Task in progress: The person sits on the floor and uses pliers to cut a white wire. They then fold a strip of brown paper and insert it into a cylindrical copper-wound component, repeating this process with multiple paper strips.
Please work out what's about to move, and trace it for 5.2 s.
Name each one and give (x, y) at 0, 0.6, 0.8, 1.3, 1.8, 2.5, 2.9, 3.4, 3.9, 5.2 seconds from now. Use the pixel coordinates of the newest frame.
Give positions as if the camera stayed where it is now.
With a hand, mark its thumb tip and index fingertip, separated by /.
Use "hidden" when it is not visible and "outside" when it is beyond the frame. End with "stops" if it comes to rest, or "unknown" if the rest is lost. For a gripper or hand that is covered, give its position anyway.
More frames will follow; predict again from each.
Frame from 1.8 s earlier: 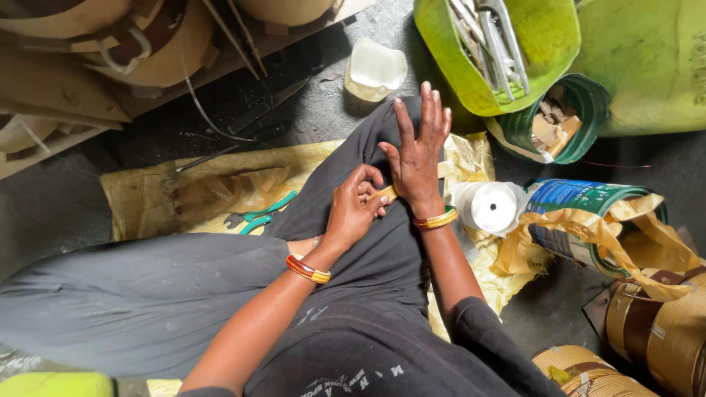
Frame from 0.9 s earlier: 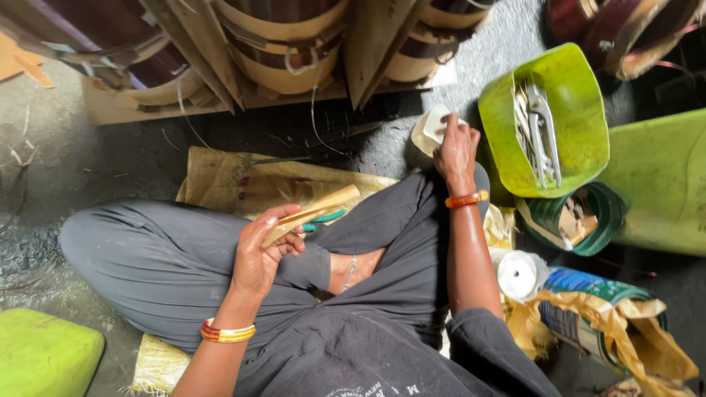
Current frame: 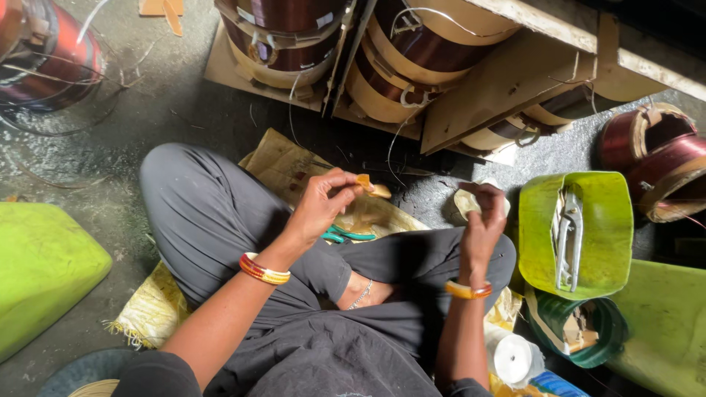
folded brown paper strip: (370, 185) (360, 223) (360, 220) (411, 185) (379, 164) (387, 152) (400, 155) (399, 149) (387, 119) (406, 107)
left hand: (360, 187)/(370, 185) (372, 188)/(380, 177) (372, 187)/(379, 172) (384, 151)/(383, 137) (379, 122)/(394, 100) (407, 107)/(407, 89) (404, 115)/(401, 91) (386, 112)/(391, 101) (389, 131)/(392, 114) (388, 123)/(372, 103)
right hand: (471, 210)/(477, 187) (404, 222)/(396, 196) (407, 200)/(396, 182) (422, 166)/(415, 157) (388, 136)/(385, 128) (392, 126)/(388, 107) (389, 128)/(381, 124) (393, 121)/(386, 120) (395, 122)/(386, 114) (423, 131)/(420, 114)

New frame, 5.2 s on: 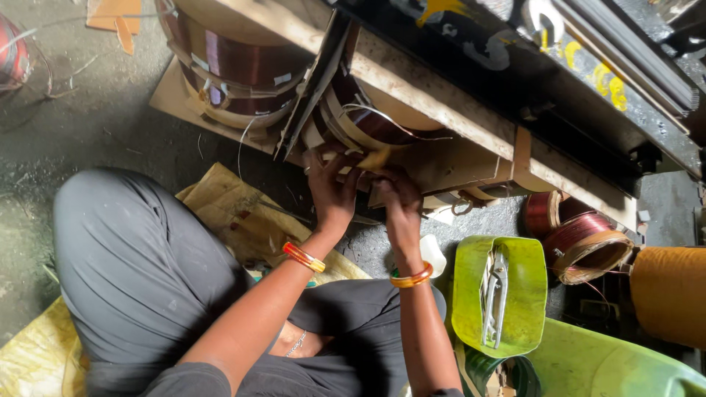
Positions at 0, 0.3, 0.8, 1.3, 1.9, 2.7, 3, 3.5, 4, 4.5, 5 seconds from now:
folded brown paper strip: (373, 160) (374, 152) (358, 155) (346, 168) (348, 180) (360, 142) (367, 151) (346, 160) (344, 181) (363, 148) (370, 152)
left hand: (354, 172)/(342, 150) (359, 170)/(345, 154) (354, 189)/(345, 159) (353, 179)/(346, 160) (352, 181)/(345, 178) (354, 152)/(351, 151) (353, 149)/(346, 149) (353, 169)/(352, 150) (346, 167)/(340, 164) (356, 160)/(353, 150) (355, 151)/(348, 144)
right hand: (387, 185)/(385, 168) (369, 179)/(365, 165) (366, 177)/(354, 157) (365, 172)/(357, 159) (365, 166)/(360, 158) (362, 159)/(381, 155) (358, 170)/(359, 149) (363, 161)/(357, 152) (361, 173)/(356, 156) (361, 162)/(358, 160) (353, 174)/(362, 152)

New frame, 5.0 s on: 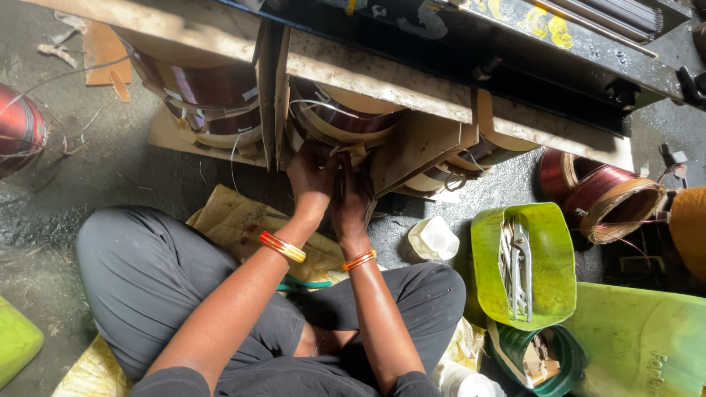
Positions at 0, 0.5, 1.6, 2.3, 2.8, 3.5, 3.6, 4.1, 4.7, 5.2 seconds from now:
folded brown paper strip: (351, 152) (338, 166) (354, 156) (339, 157) (345, 160) (344, 153) (339, 153) (344, 160) (348, 160) (351, 160)
left hand: (336, 153)/(329, 148) (330, 162)/(331, 151) (341, 159)/(340, 151) (339, 155)/(342, 146) (339, 153)/(339, 149) (318, 157)/(330, 152) (319, 156)/(330, 150) (336, 158)/(343, 151) (351, 163)/(354, 157) (349, 159)/(347, 156)
right hand: (339, 176)/(343, 154) (341, 164)/(334, 162) (349, 167)/(354, 161) (341, 162)/(338, 153) (343, 184)/(354, 155) (338, 173)/(335, 159) (339, 169)/(337, 159) (345, 161)/(350, 149) (358, 160)/(360, 154) (363, 184)/(368, 166)

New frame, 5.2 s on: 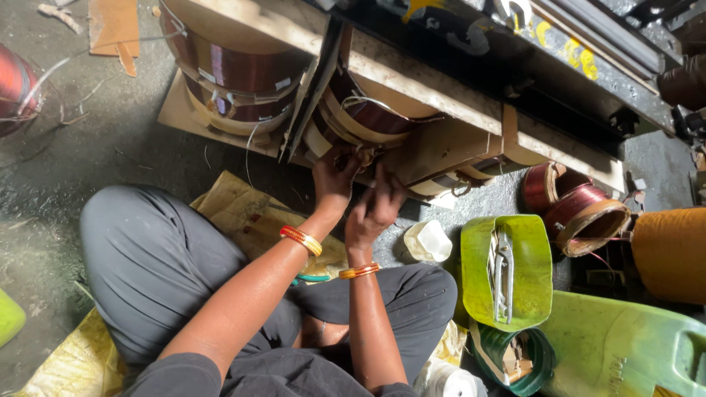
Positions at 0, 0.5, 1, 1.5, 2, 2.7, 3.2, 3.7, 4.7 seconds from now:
folded brown paper strip: (259, 224) (259, 224) (259, 224) (259, 224) (259, 224) (259, 224) (259, 224) (312, 268) (411, 328)
left hand: (357, 158)/(355, 154) (355, 156)/(352, 147) (349, 160)/(346, 154) (331, 165)/(337, 155) (353, 152)/(347, 140) (207, 115)/(221, 112) (202, 107)/(193, 114) (321, 252)/(312, 247) (387, 293)/(379, 294)
right hand: (372, 184)/(379, 167) (361, 168)/(360, 151) (350, 178)/(354, 154) (360, 158)/(352, 155) (362, 217)/(364, 196) (299, 226)/(294, 203) (318, 239)/(324, 225) (336, 266)/(342, 260) (417, 311)/(414, 307)

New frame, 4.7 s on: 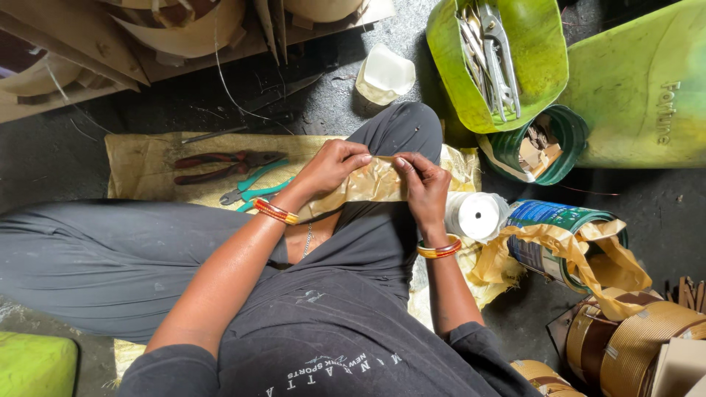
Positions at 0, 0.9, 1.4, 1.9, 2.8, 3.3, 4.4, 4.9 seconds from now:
folded brown paper strip: (366, 183) (292, 170) (309, 174) (387, 165) (408, 167) (407, 170) (417, 167) (416, 163)
small torn brown paper scrap: hidden (311, 119) (296, 133) stops
left hand: (366, 157)/(361, 163) (303, 140)/(294, 145) (326, 146)/(310, 151) (365, 165)/(363, 153) (378, 159)/(380, 155) (376, 161)/(372, 158) (378, 171)/(384, 166) (378, 172)/(383, 169)
right hand: (404, 158)/(401, 157) (331, 121)/(329, 108) (339, 121)/(331, 110) (423, 166)/(425, 162) (435, 178)/(438, 167) (440, 180)/(443, 176) (440, 175)/(446, 160) (482, 161)/(485, 142)

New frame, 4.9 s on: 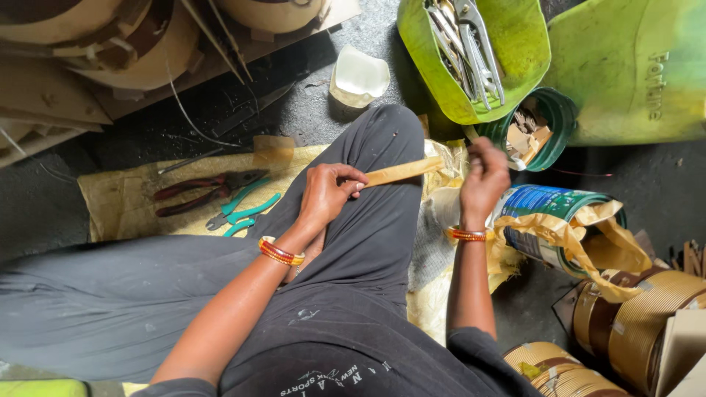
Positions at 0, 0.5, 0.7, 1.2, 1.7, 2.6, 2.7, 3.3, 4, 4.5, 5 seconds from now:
folded brown paper strip: (397, 173) (368, 191) (294, 182) (255, 188) (320, 156) (354, 152) (358, 142) (382, 60) (358, 36) (373, 17) (357, 29)
left hand: (363, 182)/(367, 178) (348, 202)/(343, 196) (273, 213)/(276, 199) (221, 208)/(255, 187) (308, 144)/(321, 136) (353, 106)/(351, 88) (353, 98)/(347, 76) (331, 23)/(331, 26) outside outside (329, 7)/outside
right hand: (469, 160)/(471, 140) (370, 132)/(396, 93) (391, 109)/(412, 68) (374, 100)/(363, 56) (383, 106)/(374, 48) (392, 111)/(378, 86) (385, 109)/(382, 80) (382, 29)/(377, 26) outside outside/(338, 3) (340, 6)/(332, 11)

